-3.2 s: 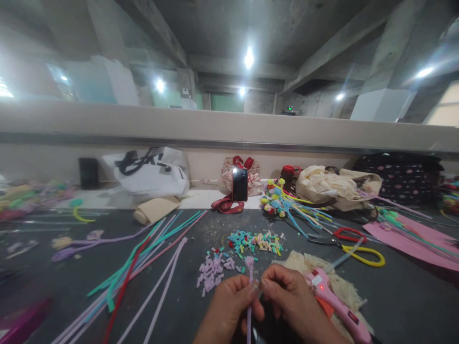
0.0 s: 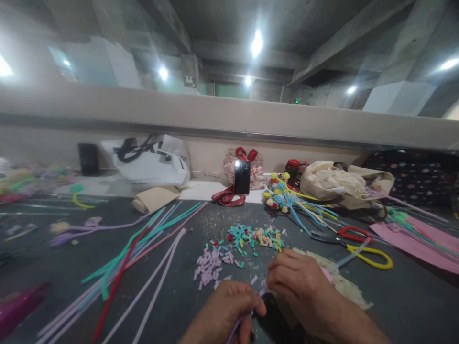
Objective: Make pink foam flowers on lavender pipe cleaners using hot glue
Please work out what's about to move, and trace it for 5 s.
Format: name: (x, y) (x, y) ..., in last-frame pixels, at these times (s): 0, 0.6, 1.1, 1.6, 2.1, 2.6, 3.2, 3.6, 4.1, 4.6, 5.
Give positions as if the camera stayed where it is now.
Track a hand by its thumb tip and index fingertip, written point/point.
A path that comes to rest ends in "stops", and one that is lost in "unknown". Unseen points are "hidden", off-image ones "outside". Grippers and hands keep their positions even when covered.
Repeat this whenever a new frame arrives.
lavender pipe cleaner with pink flower: (242, 318) (243, 299) (248, 306) (249, 307) (249, 308) (247, 285) (242, 283) (238, 299) (194, 305) (189, 310) (194, 315)
left hand: (259, 295)/(264, 316) (255, 276)/(260, 295) (254, 293)/(253, 320) (256, 293)/(257, 324) (261, 291)/(257, 320) (252, 277)/(256, 288) (247, 275)/(244, 283) (243, 266)/(238, 277) (213, 256)/(210, 269) (207, 255)/(207, 263) (213, 259)/(212, 272)
right hand: (271, 287)/(271, 296) (282, 263)/(272, 254) (278, 314)/(261, 277) (276, 315)/(263, 289) (275, 315)/(259, 280) (267, 284)/(260, 263) (249, 288)/(251, 299) (231, 296)/(237, 313) (264, 253)/(262, 247) (236, 280)/(227, 282) (228, 310)/(224, 320)

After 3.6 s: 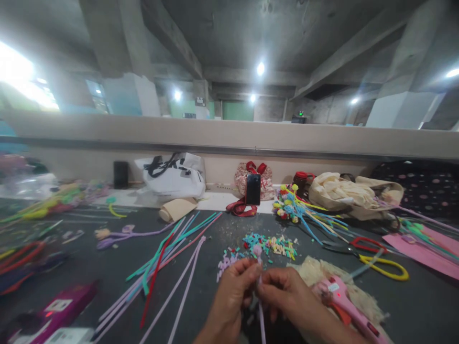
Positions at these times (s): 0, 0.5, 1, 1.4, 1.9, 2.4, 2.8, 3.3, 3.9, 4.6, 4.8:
lavender pipe cleaner with pink flower: (260, 294) (227, 293) (221, 300) (224, 305) (226, 299) (239, 293) (243, 292) (242, 294) (245, 295) (245, 294) (243, 291)
left hand: (262, 266)/(258, 277) (239, 254)/(237, 266) (231, 256)/(232, 262) (236, 260)/(237, 271) (238, 260)/(240, 274) (247, 266)/(247, 275) (251, 270)/(249, 278) (253, 271)/(251, 275) (251, 268)/(253, 288) (253, 269)/(254, 281) (252, 269)/(252, 279)
right hand: (254, 291)/(260, 307) (280, 254)/(278, 250) (258, 275)/(251, 276) (250, 308)/(246, 317) (254, 285)/(249, 285) (253, 281)/(252, 283) (253, 280)/(253, 282) (253, 279)/(255, 280) (252, 272)/(255, 281) (253, 275)/(255, 281) (301, 271)/(299, 275)

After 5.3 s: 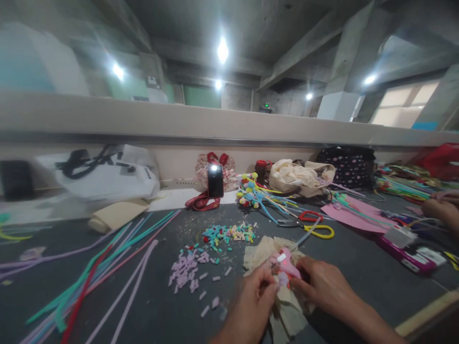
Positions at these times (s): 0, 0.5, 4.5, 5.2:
lavender pipe cleaner with pink flower: (273, 304) (280, 304) (211, 272) (223, 278)
pink hot glue gun: (287, 265) (301, 233) (284, 236) (287, 260)
left hand: (277, 288)/(278, 297) (273, 298)/(277, 305) (214, 250)/(214, 258) (230, 256)/(229, 266)
right hand: (295, 279)/(298, 280) (309, 241)/(311, 249) (279, 252)/(276, 255) (289, 269)/(298, 277)

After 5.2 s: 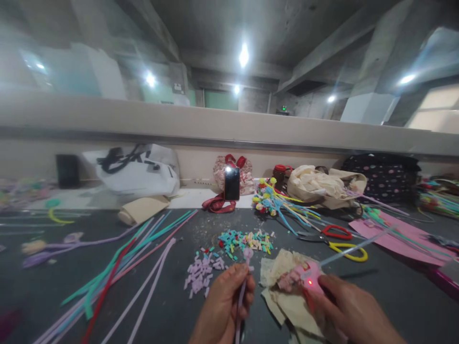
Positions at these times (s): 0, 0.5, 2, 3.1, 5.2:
lavender pipe cleaner with pink flower: (242, 292) (248, 292) (253, 303) (252, 307) (265, 282)
pink hot glue gun: (311, 280) (321, 285) stops
left hand: (249, 268)/(248, 279) (254, 268)/(256, 294) (264, 287)/(259, 320) (262, 287)/(261, 322) unknown
right hand: (314, 292)/(324, 302) (265, 283)/(262, 286) (274, 276)/(273, 283) (275, 271)/(277, 287) (265, 285)/(259, 276)

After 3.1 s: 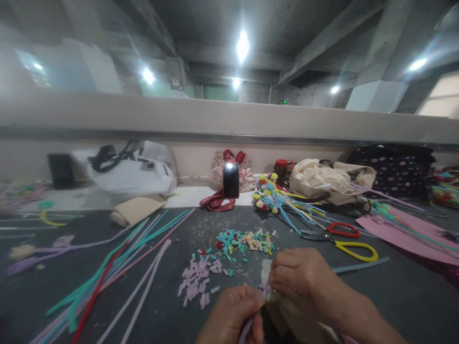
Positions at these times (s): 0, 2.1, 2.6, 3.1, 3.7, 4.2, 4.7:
lavender pipe cleaner with pink flower: (251, 320) (264, 293) (249, 289) (234, 284) (240, 291) (289, 336) outside
pink hot glue gun: (332, 303) (332, 303) (332, 303) (332, 303) (329, 301) (327, 299) (337, 273)
right hand: (276, 279)/(278, 297) (265, 296)/(257, 287) (271, 266)/(264, 274) (229, 293)/(238, 312) (275, 283)/(268, 291) (339, 302)/(345, 314) (346, 283)/(352, 295)

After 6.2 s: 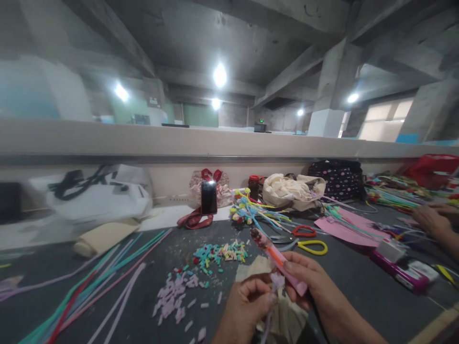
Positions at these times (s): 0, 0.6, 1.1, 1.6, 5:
lavender pipe cleaner with pink flower: (270, 311) (257, 311) (212, 292) (209, 290) (214, 293)
pink hot glue gun: (280, 260) (289, 251) (281, 249) (261, 249) hidden
left hand: (279, 297)/(272, 305) (261, 300)/(256, 309) (216, 268)/(220, 277) (209, 270)/(214, 286) (216, 272)/(217, 290)
right hand: (283, 264)/(275, 270) (293, 256)/(285, 258) (281, 253)/(274, 266) (260, 258)/(262, 280) unknown

